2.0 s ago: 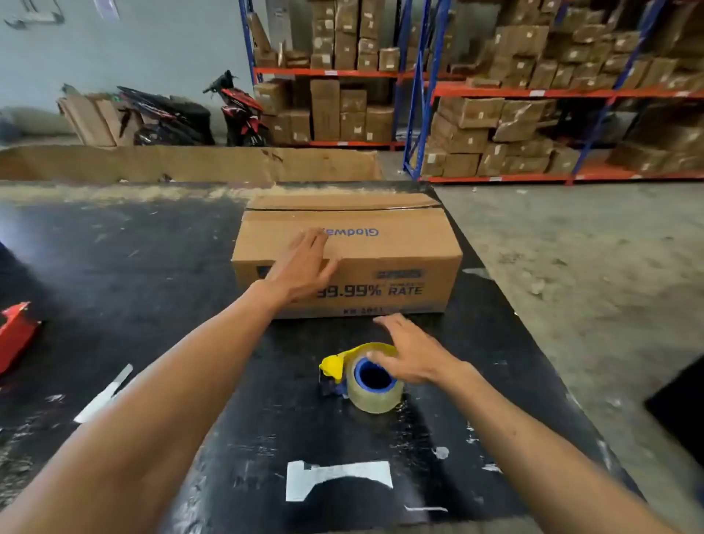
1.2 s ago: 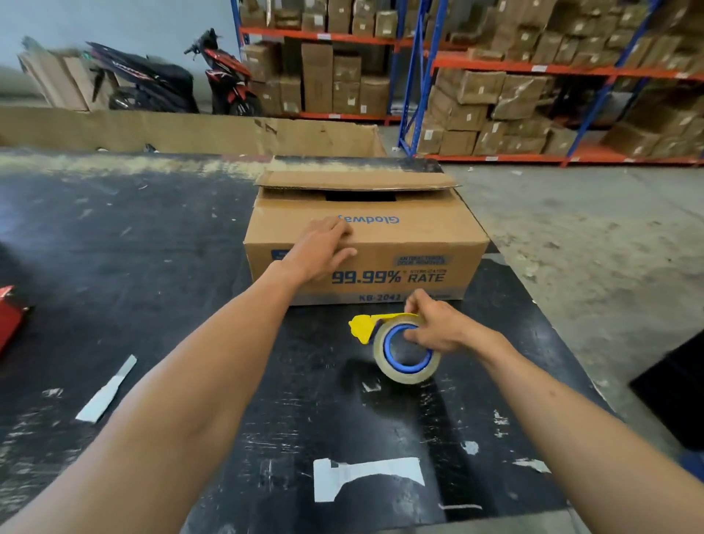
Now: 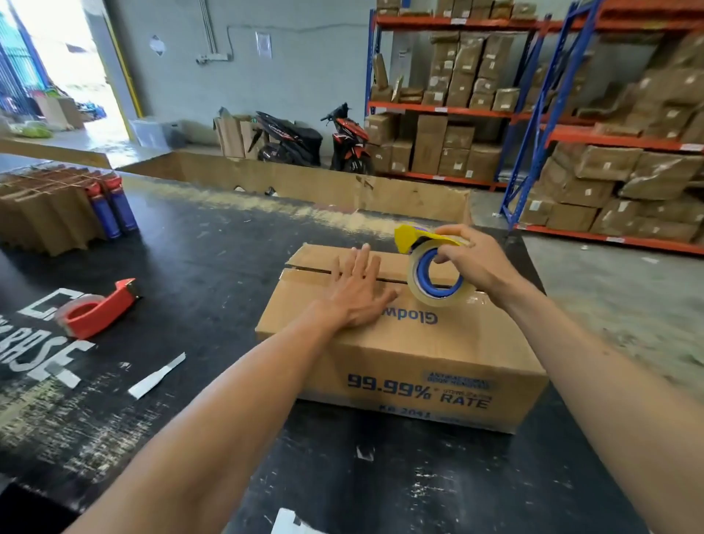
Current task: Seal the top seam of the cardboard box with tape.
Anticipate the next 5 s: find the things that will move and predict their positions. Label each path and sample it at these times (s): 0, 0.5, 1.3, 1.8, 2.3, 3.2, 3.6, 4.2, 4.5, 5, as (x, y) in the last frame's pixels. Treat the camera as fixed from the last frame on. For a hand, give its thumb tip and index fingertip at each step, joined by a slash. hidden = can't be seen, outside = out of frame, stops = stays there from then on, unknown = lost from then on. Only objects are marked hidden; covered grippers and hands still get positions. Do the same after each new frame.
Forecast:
yellow and blue tape dispenser: (435, 264) (414, 282) (387, 240) (356, 241) (364, 252) (366, 260) (367, 260) (425, 270) stops
left hand: (396, 290)/(376, 256) (362, 267)/(369, 269) (356, 226)/(358, 232) (317, 239)/(320, 236) (277, 260)/(282, 259) (273, 266)/(264, 258) (326, 271)/(323, 255) (329, 272)/(325, 258) (375, 290)/(361, 254) (384, 306)/(373, 268)
right hand: (437, 256)/(430, 234) (421, 281)/(409, 250) (403, 258)/(389, 215) (359, 251)/(351, 217) (363, 256)/(350, 234) (361, 264)/(348, 244) (358, 258)/(349, 241) (423, 268)/(411, 252) (409, 271)/(399, 257) (414, 270)/(404, 256)

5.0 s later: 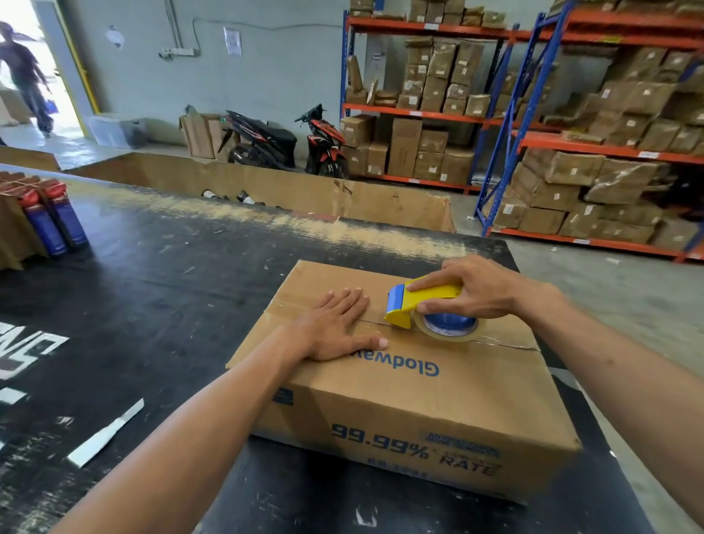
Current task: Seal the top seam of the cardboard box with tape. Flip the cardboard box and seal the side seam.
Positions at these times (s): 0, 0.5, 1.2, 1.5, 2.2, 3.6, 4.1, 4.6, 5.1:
brown Glodway cardboard box: (401, 377) (397, 374) (393, 372) (395, 376) (394, 374) (392, 365) (393, 364) (386, 361) (416, 345)
yellow and blue tape dispenser: (432, 308) (491, 317) (491, 320) (509, 324) (543, 332) (632, 371) (608, 369) (619, 377) (636, 362)
left hand: (382, 342)/(367, 293) (382, 343)/(370, 291) (433, 353)/(414, 296) (434, 353)/(415, 294) (498, 372)/(465, 311) (573, 403)/(536, 330) (568, 402)/(536, 330) (555, 340)/(501, 306) (515, 365)/(499, 320)
right hand: (420, 304)/(405, 283) (479, 306)/(466, 289) (473, 313)/(457, 292) (497, 318)/(472, 294) (516, 329)/(495, 312) (626, 372)/(601, 340) (597, 383)/(571, 354) (600, 383)/(579, 353) (619, 350)/(612, 321)

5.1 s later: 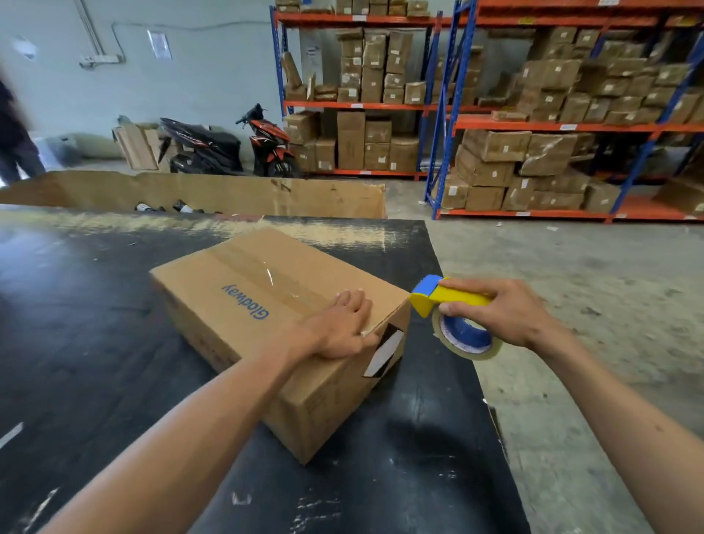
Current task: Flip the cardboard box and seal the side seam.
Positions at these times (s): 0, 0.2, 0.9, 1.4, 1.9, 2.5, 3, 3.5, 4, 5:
brown Glodway cardboard box: (284, 328) (296, 325) (281, 334) (267, 344) (218, 360) (218, 360) (218, 360) (218, 360) (232, 356) (239, 350)
yellow and blue tape dispenser: (456, 314) (429, 321) (347, 388) (315, 408) (243, 388) (238, 371) (243, 359) (293, 375) (283, 368) (283, 368)
left hand: (376, 333)/(369, 294) (358, 348)/(352, 299) (315, 385)/(334, 339) (280, 367)/(301, 319) (192, 328)/(226, 339) (204, 333)/(223, 325) (201, 336)/(210, 317) (184, 361)/(183, 333) (176, 363)/(164, 329) (221, 376)/(236, 335)
right hand: (441, 305)/(440, 281) (418, 313)/(415, 286) (333, 389)/(327, 352) (304, 422)/(298, 372) (237, 416)/(230, 357) (234, 400)/(226, 337) (236, 386)/(230, 327) (288, 404)/(275, 353) (277, 395)/(258, 353) (268, 390)/(257, 349)

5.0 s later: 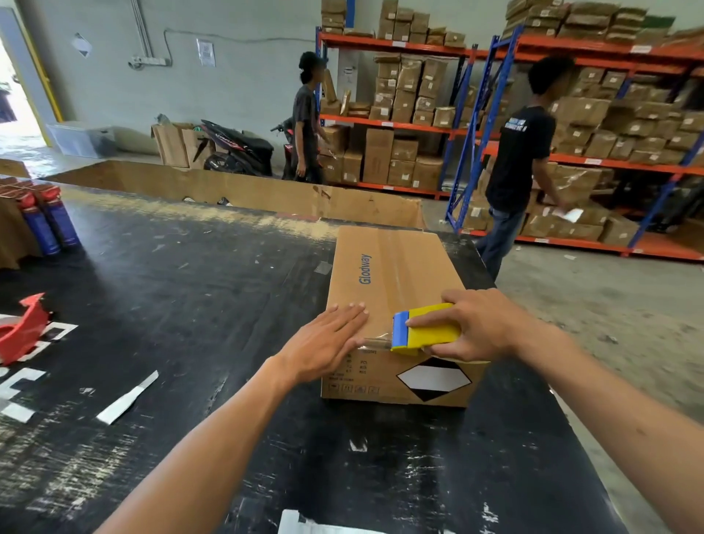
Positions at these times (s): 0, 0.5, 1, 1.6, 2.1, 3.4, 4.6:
brown Glodway cardboard box: (398, 313) (398, 315) (405, 313) (406, 311) (412, 310) (414, 307) (405, 312)
yellow and blue tape dispenser: (431, 330) (447, 333) (480, 335) (483, 331) (531, 342) (542, 345) (546, 323)
left hand: (362, 338)/(366, 307) (362, 337)/(364, 305) (387, 338)/(389, 299) (419, 342)/(423, 309) (420, 342)/(426, 308) (466, 350)/(471, 314) (485, 331)/(463, 305)
right hand: (423, 346)/(403, 316) (445, 353)/(420, 319) (478, 355)/(450, 321) (482, 353)/(456, 322) (540, 370)/(511, 330) (552, 366)/(526, 331) (548, 347)/(528, 322)

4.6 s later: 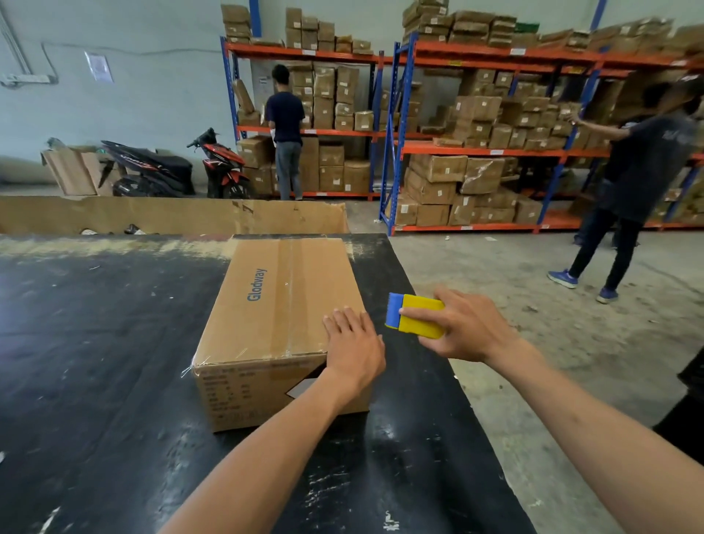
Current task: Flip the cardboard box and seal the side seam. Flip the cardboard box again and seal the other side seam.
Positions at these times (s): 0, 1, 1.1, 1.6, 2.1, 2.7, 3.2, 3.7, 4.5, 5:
brown Glodway cardboard box: (286, 328) (279, 322) (279, 331) (272, 328) (242, 324) (254, 314) (270, 307) (273, 317) (270, 322) (270, 322)
yellow and blue tape dispenser: (420, 316) (360, 304) (361, 303) (379, 296) (376, 291) (389, 293) (357, 299) (349, 301) (327, 313) (289, 325)
left hand: (375, 332)/(355, 309) (274, 355)/(269, 312) (247, 364)/(253, 314) (351, 334)/(334, 296) (269, 355)/(289, 311) (335, 338)/(323, 297) (321, 335)/(308, 293) (281, 358)/(294, 315) (258, 288)/(274, 289) (235, 286)/(252, 301)
right hand: (423, 340)/(406, 317) (349, 303)/(349, 275) (349, 300)/(351, 272) (367, 289)/(372, 262) (363, 282)/(369, 260) (379, 282)/(388, 261) (344, 291)/(350, 266) (349, 289)/(347, 266) (321, 321)/(322, 285) (285, 346)/(284, 303)

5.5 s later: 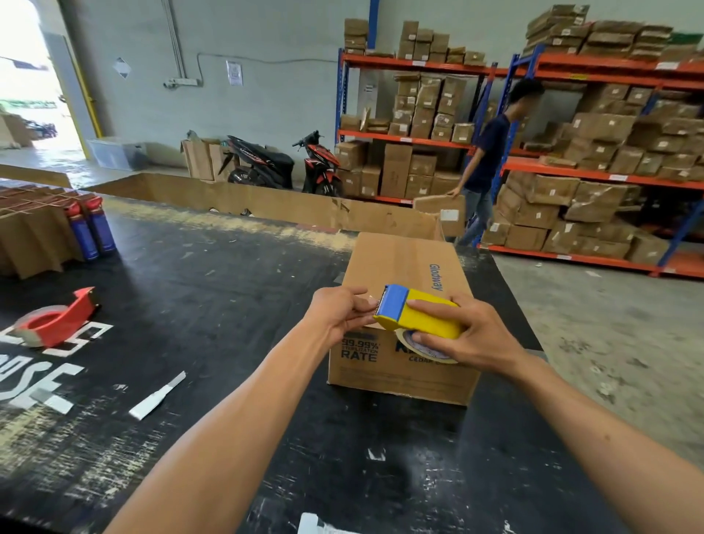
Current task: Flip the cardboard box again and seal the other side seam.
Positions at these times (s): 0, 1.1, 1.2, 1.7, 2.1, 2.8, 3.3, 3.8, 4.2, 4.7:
yellow and blue tape dispenser: (420, 318) (413, 324) (412, 323) (409, 324) (421, 325) (448, 325) (450, 323) (491, 331) (486, 327) (506, 331)
left hand: (370, 307)/(370, 293) (332, 316)/(300, 293) (323, 315)/(296, 282) (366, 322)/(367, 298) (367, 325)/(364, 297) (401, 330)/(404, 295) (408, 333)/(408, 301) (408, 333)/(410, 300) (448, 338)/(448, 308) (443, 336)/(444, 305)
right hand: (416, 336)/(410, 298) (409, 339)/(389, 315) (407, 339)/(387, 314) (403, 340)/(384, 315) (425, 349)/(403, 323) (441, 339)/(419, 313) (447, 337)/(421, 308) (498, 352)/(468, 329) (485, 343)/(456, 319) (516, 348)/(481, 322)

